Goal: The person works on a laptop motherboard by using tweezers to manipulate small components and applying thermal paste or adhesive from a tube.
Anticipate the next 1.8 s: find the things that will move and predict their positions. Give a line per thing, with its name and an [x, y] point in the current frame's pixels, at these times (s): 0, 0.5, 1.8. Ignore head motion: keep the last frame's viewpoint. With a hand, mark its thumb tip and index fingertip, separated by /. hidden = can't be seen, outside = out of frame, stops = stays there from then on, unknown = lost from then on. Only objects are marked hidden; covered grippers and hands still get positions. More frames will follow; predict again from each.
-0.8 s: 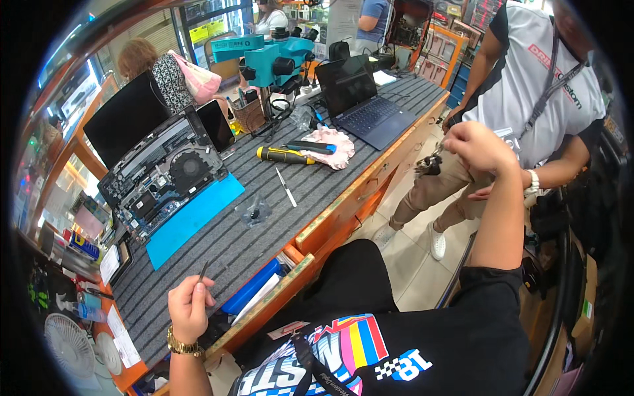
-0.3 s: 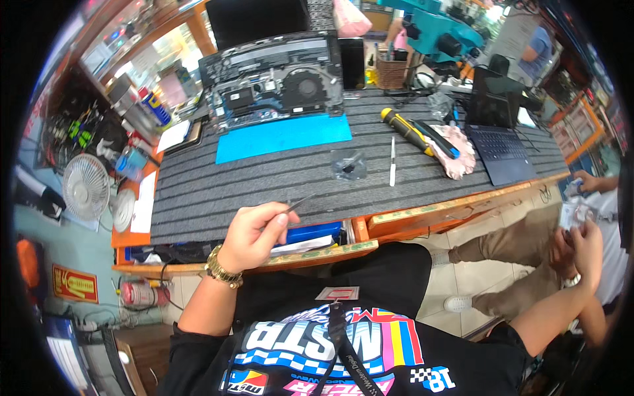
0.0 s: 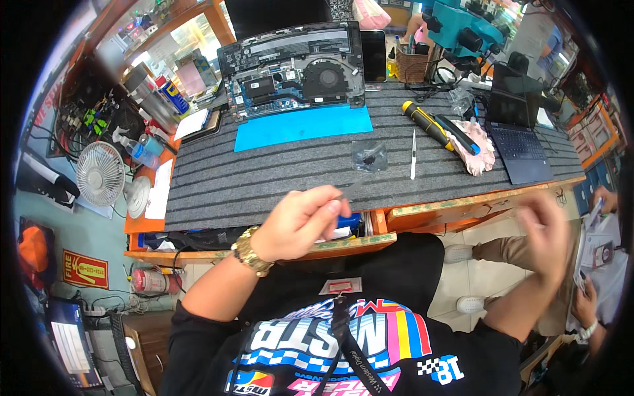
thin metal tweezers: [349, 192] [364, 192] [320, 161]
left hand: [336, 205]/[341, 214] [343, 205]/[350, 206] [320, 143]/[312, 152]
right hand: [520, 211]/[523, 201] [344, 211]/[336, 172] [424, 149]/[430, 150]

